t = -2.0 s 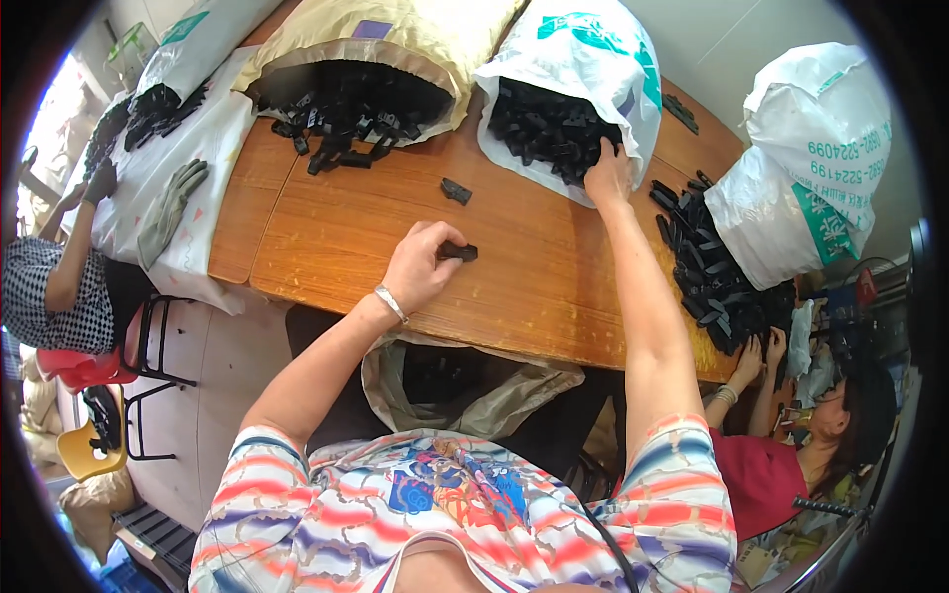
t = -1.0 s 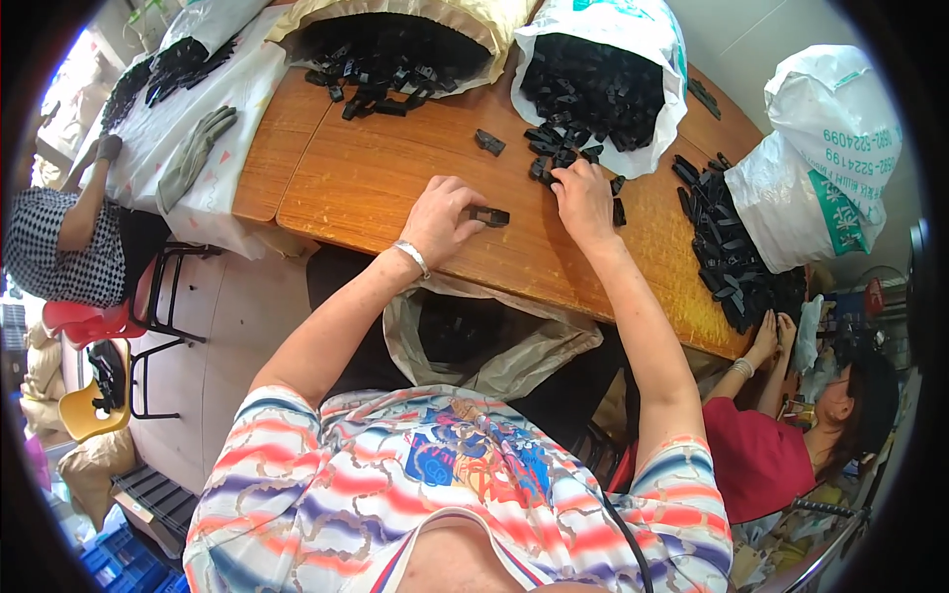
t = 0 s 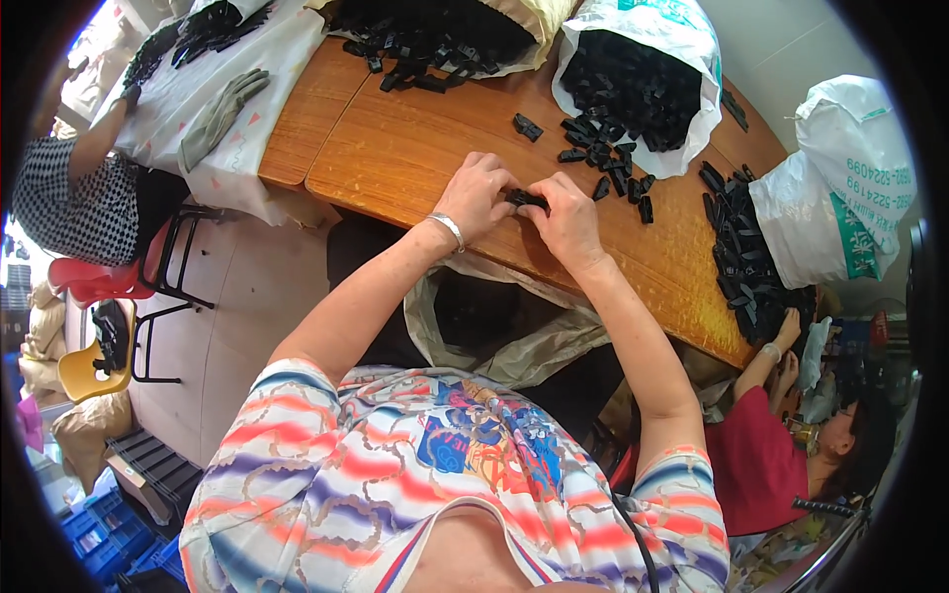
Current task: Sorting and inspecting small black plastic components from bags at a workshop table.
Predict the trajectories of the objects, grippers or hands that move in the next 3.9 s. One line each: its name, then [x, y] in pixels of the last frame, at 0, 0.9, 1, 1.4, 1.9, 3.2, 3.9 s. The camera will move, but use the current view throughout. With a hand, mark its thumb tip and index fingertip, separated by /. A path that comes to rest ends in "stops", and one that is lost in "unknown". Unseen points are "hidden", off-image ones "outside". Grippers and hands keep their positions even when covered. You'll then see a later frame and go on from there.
black plastic buckle frame: [528, 127] [527, 132] [531, 140] [530, 188] [525, 183] hidden hidden
small black plastic insert: hidden [593, 193] [595, 193] [583, 210] [542, 184] hidden hidden
left hand: [508, 206]/[511, 186] [523, 133]/[525, 120] [523, 143]/[522, 133] [524, 193]/[531, 172] [513, 194]/[514, 175] [422, 99]/[424, 73] [513, 138]/[512, 134]
right hand: [525, 204]/[533, 190] [592, 202]/[589, 187] [601, 195]/[597, 184] [574, 218]/[587, 199] [539, 189]/[541, 174] [505, 305]/[503, 290] [570, 167]/[573, 160]

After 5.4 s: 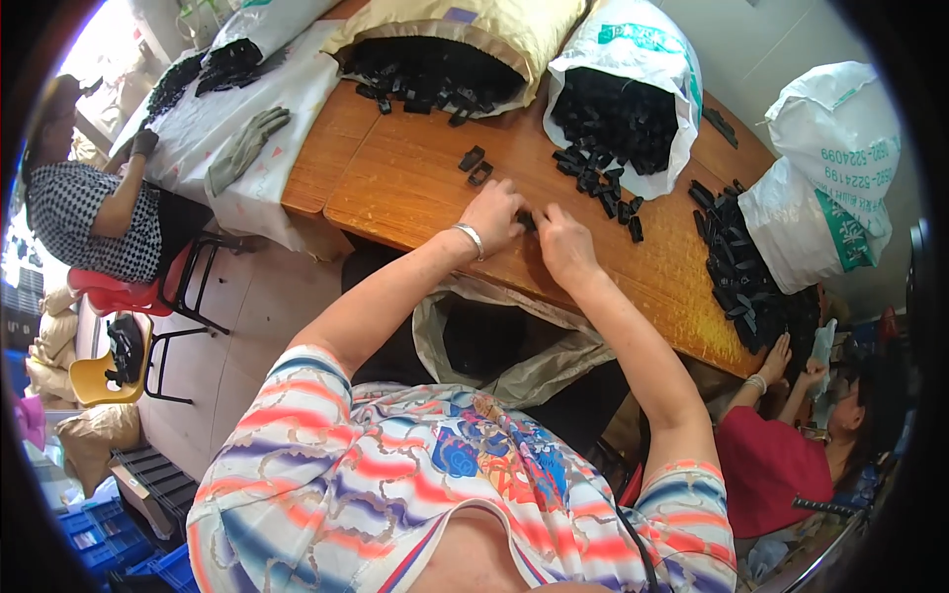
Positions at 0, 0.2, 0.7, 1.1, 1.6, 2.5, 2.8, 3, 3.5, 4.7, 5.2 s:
black plastic buckle frame: [525, 219] [512, 301] hidden hidden hidden hidden hidden hidden hidden hidden hidden
black plastic buckle frame: [480, 173] [495, 186] [527, 217] [547, 245] [543, 240] hidden hidden hidden hidden hidden hidden
small black plastic insert: hidden hidden [604, 202] [594, 219] [560, 243] hidden hidden hidden hidden hidden hidden
black plastic buckle frame: [472, 157] [472, 157] [472, 157] [472, 157] [472, 157] [469, 149] [499, 150] [532, 197] [531, 217] [507, 302] hidden
small black plastic insert: hidden hidden hidden hidden hidden hidden [623, 208] [615, 200] [582, 227] hidden hidden
left hand: [514, 219]/[521, 203] [489, 179]/[491, 164] [526, 230]/[527, 199] [528, 232]/[546, 225] [528, 245]/[532, 229] [473, 159]/[460, 145] [503, 163]/[496, 148] [527, 210]/[530, 187] [519, 224]/[522, 203] [452, 168]/[465, 145] [430, 118]/[425, 86]
right hand: [538, 232]/[535, 217] [515, 313]/[513, 292] [600, 209]/[605, 194] [593, 222]/[593, 215] [557, 248]/[558, 231] [509, 341]/[509, 323] [619, 228]/[622, 221] [615, 205]/[619, 195] [580, 220]/[583, 210] [520, 315]/[518, 295] [507, 338]/[504, 324]

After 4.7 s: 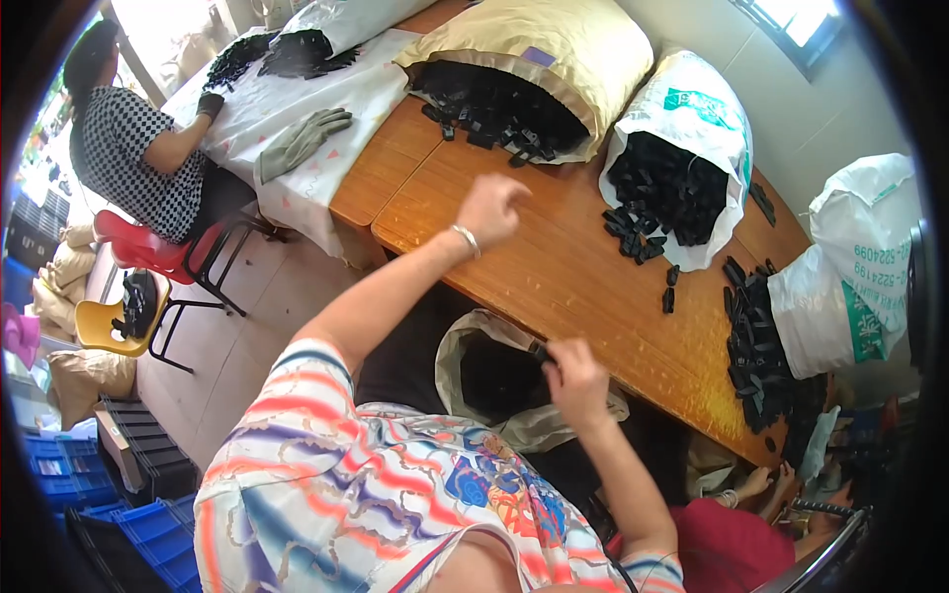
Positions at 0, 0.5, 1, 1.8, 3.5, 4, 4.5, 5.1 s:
small black plastic insert: hidden hidden hidden [623, 295] [609, 322] stops
black plastic buckle frame: hidden hidden [571, 241] [598, 266] stops
black plastic buckle frame: hidden hidden [594, 240] [618, 263] stops
left hand: [509, 210]/[526, 190] [495, 154]/[497, 122] [547, 242]/[567, 212] [556, 282]/[558, 276] [531, 262]/[532, 260] [530, 265]/[530, 262] [522, 263]/[523, 261] [541, 292]/[546, 266]
right hand: [546, 366]/[549, 346] [529, 386]/[529, 372] [638, 283]/[638, 275] [623, 303]/[630, 287] unknown

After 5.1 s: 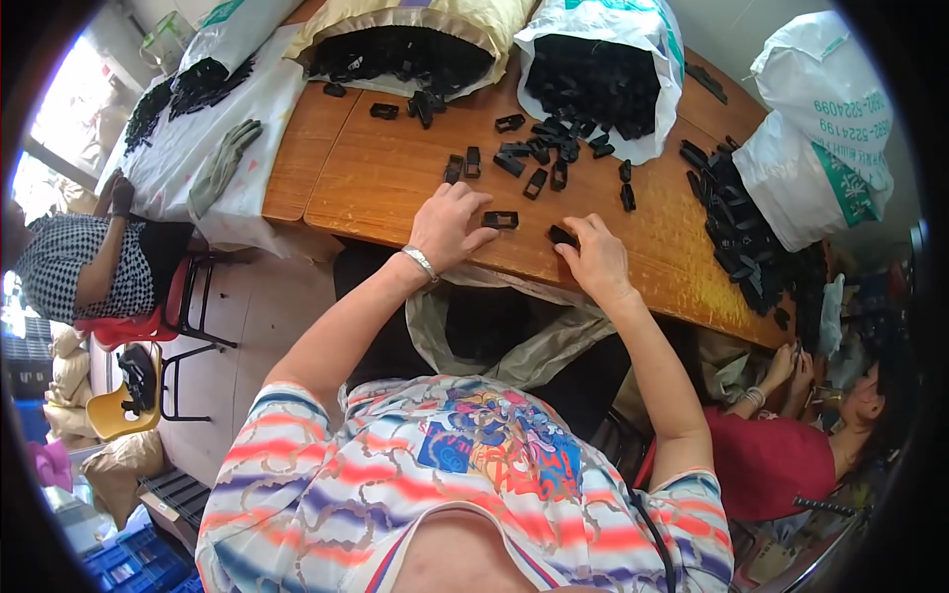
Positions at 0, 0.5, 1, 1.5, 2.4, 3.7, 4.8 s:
small black plastic insert: [564, 237] [514, 218] hidden hidden hidden hidden hidden
black plastic buckle frame: [454, 169] [454, 169] [454, 169] [457, 164] [512, 216] [507, 223] hidden
small black plastic insert: [627, 197] [627, 197] [627, 197] [627, 197] [578, 223] hidden hidden
black plastic buckle frame: [473, 162] [473, 162] [473, 162] [473, 162] [473, 162] [473, 162] [507, 214]
left hand: [489, 228]/[486, 202] [493, 231]/[491, 212] [487, 228]/[490, 214] [462, 172]/[449, 159] [501, 222]/[505, 199] [498, 225]/[504, 210] [498, 225]/[508, 207]
right hand: [561, 246]/[569, 222] [511, 226]/[512, 209] [515, 243]/[510, 216] [528, 249]/[528, 237] [565, 227]/[580, 213] [519, 239]/[520, 218] [581, 163]/[582, 155]

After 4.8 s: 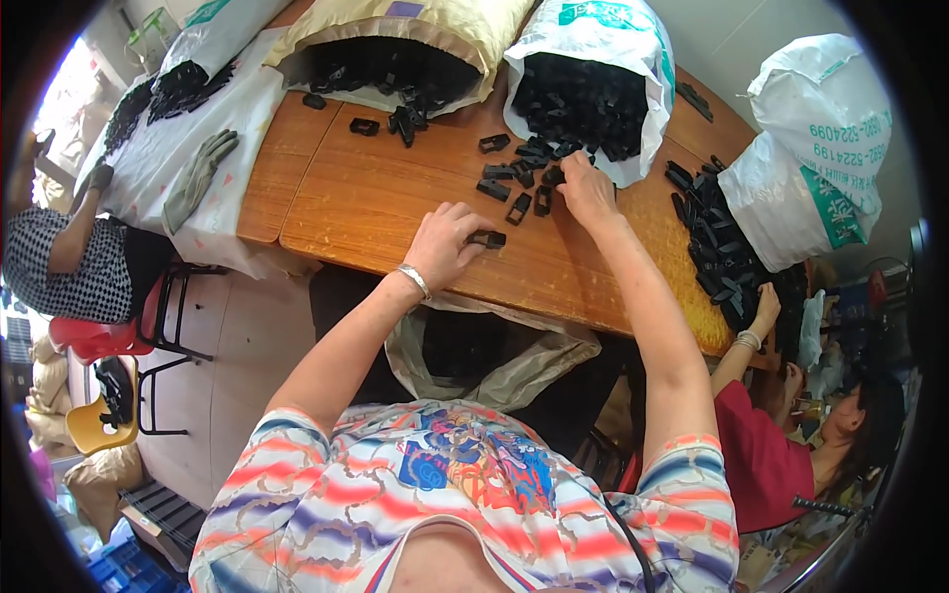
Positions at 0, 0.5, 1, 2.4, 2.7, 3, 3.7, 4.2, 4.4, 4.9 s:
small black plastic insert: [558, 175] [566, 217] [498, 236] hidden hidden hidden hidden hidden hidden hidden
black plastic buckle frame: [494, 190] [494, 190] [494, 190] [495, 209] [493, 245] [490, 242] [480, 239] hidden hidden hidden
small black plastic insert: [610, 196] [610, 196] [610, 196] [610, 196] [607, 188] [570, 209] hidden hidden hidden hidden
black plastic buckle frame: [519, 208] [519, 208] [519, 208] [519, 208] [519, 208] [519, 208] [519, 208] [514, 215] [509, 224] [506, 248]
left hand: [478, 248]/[488, 229] [480, 244]/[482, 220] [478, 247]/[477, 226] [483, 199]/[483, 194] [485, 239]/[482, 228] [480, 249]/[480, 227] [475, 246]/[479, 228] [499, 209]/[521, 203] [495, 217]/[506, 209] [485, 256]/[488, 233]
right hand: [564, 182]/[566, 174] [558, 228]/[570, 216] [498, 242]/[494, 225] [588, 230]/[594, 222] [600, 190]/[613, 189] [565, 217]/[573, 206] [499, 257]/[494, 232] [506, 335]/[505, 320] [573, 245]/[570, 235] [579, 191]/[587, 182]

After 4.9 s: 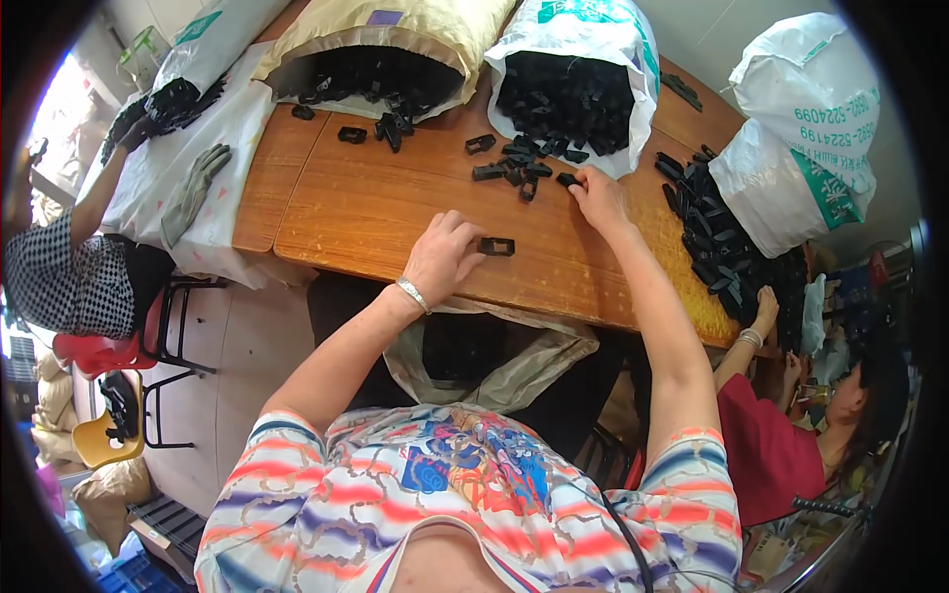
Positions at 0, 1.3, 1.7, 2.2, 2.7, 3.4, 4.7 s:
black plastic buckle frame: [488, 172] [488, 172] [491, 168] [495, 214] [496, 223] [495, 223] hidden
small black plastic insert: hidden hidden hidden [540, 169] [550, 204] [512, 225] hidden
left hand: [478, 255]/[480, 233] [482, 250]/[486, 235] [486, 170]/[486, 154] [494, 213]/[491, 204] [484, 231]/[485, 211] [485, 230]/[483, 213] [498, 188]/[498, 174]
right hand: [570, 187]/[577, 177] [509, 260]/[505, 241] [505, 285]/[505, 275] [547, 176]/[543, 158] [554, 209]/[552, 190] [513, 229]/[510, 216] [531, 166]/[529, 152]

